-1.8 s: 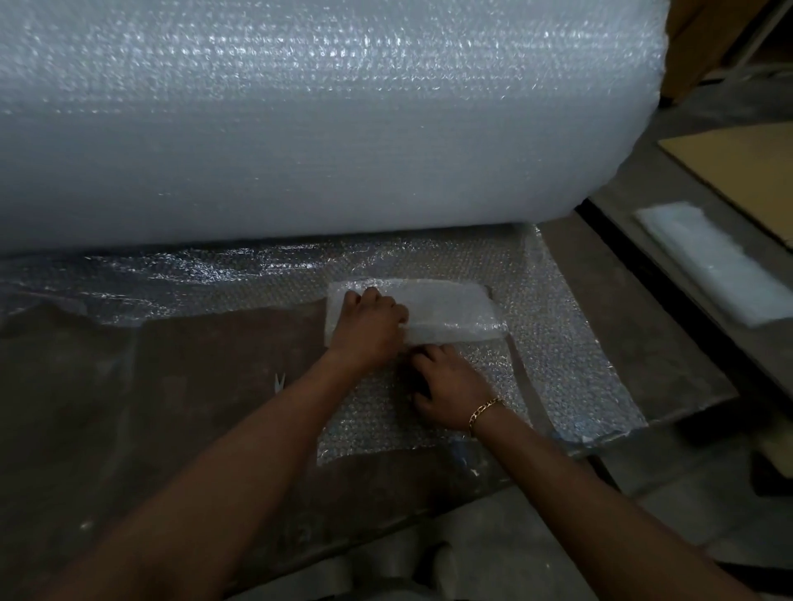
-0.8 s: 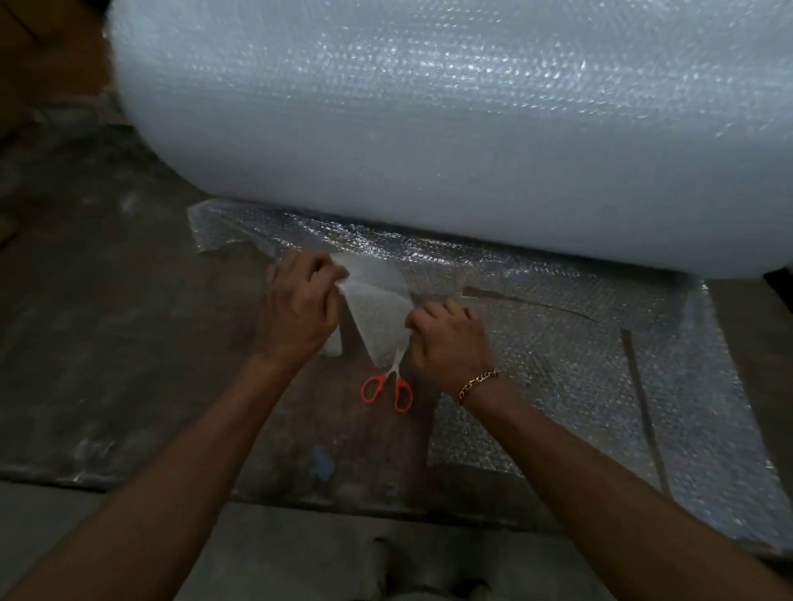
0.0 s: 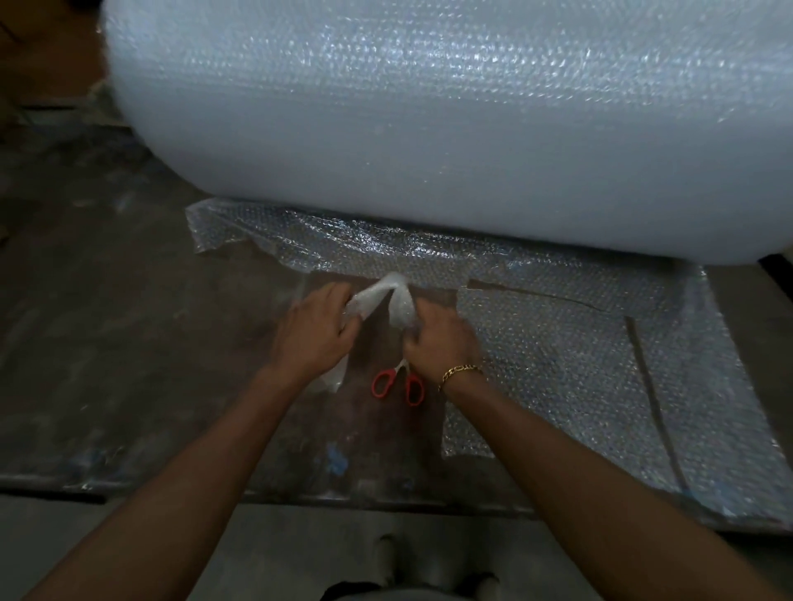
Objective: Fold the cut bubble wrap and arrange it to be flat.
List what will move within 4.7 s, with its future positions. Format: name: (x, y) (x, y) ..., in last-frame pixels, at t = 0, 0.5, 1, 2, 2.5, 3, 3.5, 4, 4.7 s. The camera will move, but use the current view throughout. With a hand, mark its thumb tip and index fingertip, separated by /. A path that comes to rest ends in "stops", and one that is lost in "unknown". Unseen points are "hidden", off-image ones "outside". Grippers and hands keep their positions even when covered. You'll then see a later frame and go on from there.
small crinkled bubble wrap piece: (365, 302) (315, 307) (317, 338) stops
square cut bubble wrap sheet: (555, 378) (555, 378) (548, 380) (584, 389) (601, 397) (614, 411) (577, 375) (566, 374) (572, 369)
left hand: (356, 317)/(346, 309) (281, 352)/(294, 333) (439, 374)/(431, 356) (552, 473)/(540, 418) (495, 441)/(500, 437) (488, 389)/(488, 382) (480, 325)/(468, 346) (472, 329)/(461, 336) (489, 329)/(468, 311)
right hand: (399, 329)/(409, 308) (409, 354)/(395, 336) (524, 376)/(524, 353) (629, 474)/(625, 465) (666, 498)/(662, 477) (704, 418)/(717, 429) (661, 363)/(658, 370) (656, 364)/(650, 379) (644, 359)/(653, 355)

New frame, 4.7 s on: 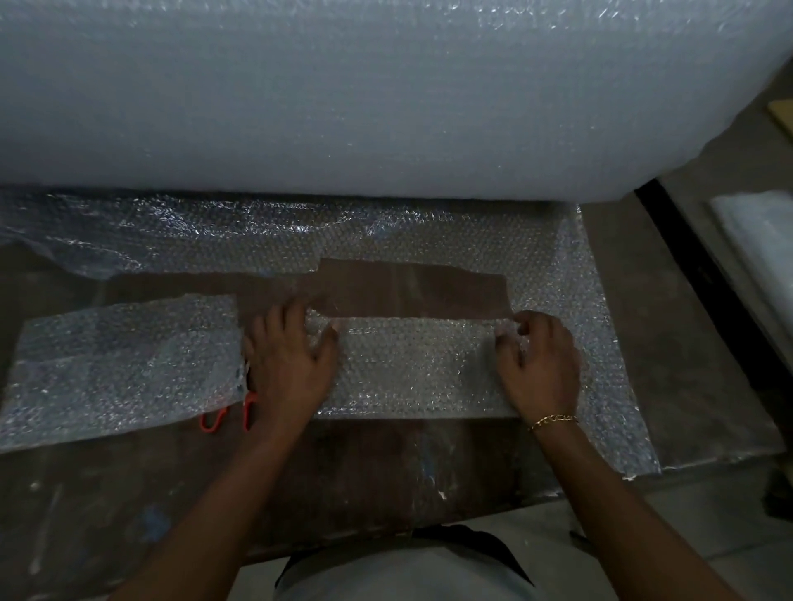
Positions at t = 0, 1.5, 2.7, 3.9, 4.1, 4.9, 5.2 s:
square cut bubble wrap sheet: (416, 368) (413, 368) (417, 368) (418, 375) (420, 358) (559, 366) (715, 390)
left hand: (330, 326)/(308, 305) (410, 351)/(404, 313) (366, 360)/(335, 315) (350, 357)/(333, 337) (363, 350)/(341, 325) (517, 377)/(533, 316) (669, 387)/(686, 331)
right hand: (503, 331)/(516, 322) (410, 355)/(414, 311) (465, 358)/(505, 315) (435, 351)/(432, 344) (436, 351)/(438, 330) (585, 379)/(591, 330) (755, 409)/(774, 355)

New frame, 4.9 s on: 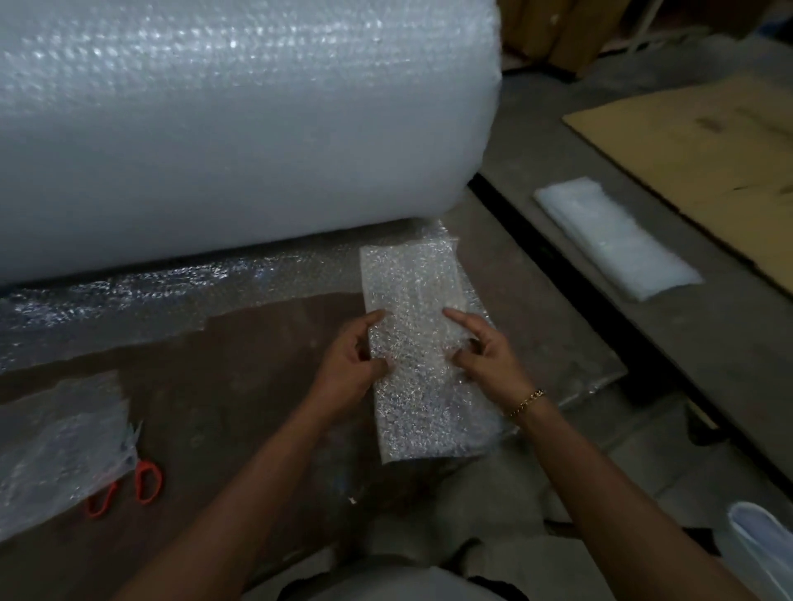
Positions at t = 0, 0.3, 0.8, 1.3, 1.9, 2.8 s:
square cut bubble wrap sheet: (424, 349) (542, 334) (632, 262) (628, 226) (612, 235) (607, 234)
left hand: (391, 368)/(388, 313) (510, 341)/(508, 294) (595, 278)/(591, 237) (608, 236)/(591, 204) (602, 235)/(580, 208) (611, 229)/(586, 205)
right hand: (450, 355)/(443, 313) (575, 341)/(571, 295) (665, 267)/(659, 229) (652, 224)/(647, 195) (629, 231)/(614, 208) (617, 227)/(606, 210)

